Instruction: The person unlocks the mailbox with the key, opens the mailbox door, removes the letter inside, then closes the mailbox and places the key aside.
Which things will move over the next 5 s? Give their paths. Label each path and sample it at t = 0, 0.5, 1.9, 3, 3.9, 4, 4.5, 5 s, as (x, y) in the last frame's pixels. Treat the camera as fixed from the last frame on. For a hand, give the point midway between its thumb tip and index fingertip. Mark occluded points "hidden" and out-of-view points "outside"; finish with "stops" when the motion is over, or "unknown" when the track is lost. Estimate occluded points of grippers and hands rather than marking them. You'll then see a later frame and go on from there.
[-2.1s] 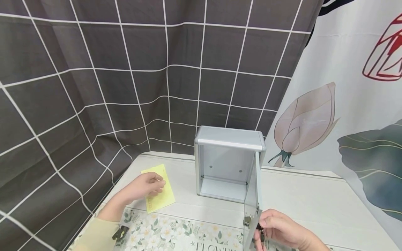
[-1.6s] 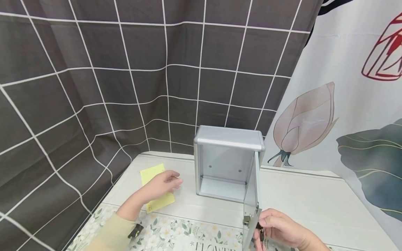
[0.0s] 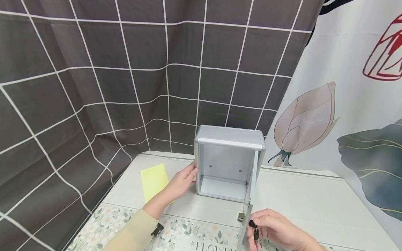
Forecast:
silver mailbox door with red characters: (248, 202) (241, 197) (227, 179) (226, 172) stops
bunch of black-headed keys: (254, 229) (239, 223) (210, 195) (207, 185) stops
right hand: (256, 232) (239, 225) (208, 195) (206, 183) stops

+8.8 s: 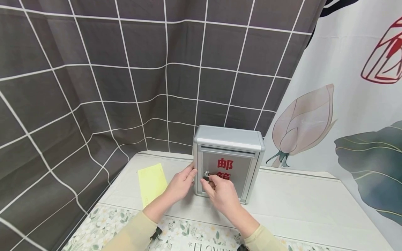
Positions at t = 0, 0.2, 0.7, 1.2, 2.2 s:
bunch of black-headed keys: (206, 179) (205, 180) (204, 182) (205, 191) (217, 217)
right hand: (205, 182) (205, 184) (202, 186) (203, 195) (217, 228)

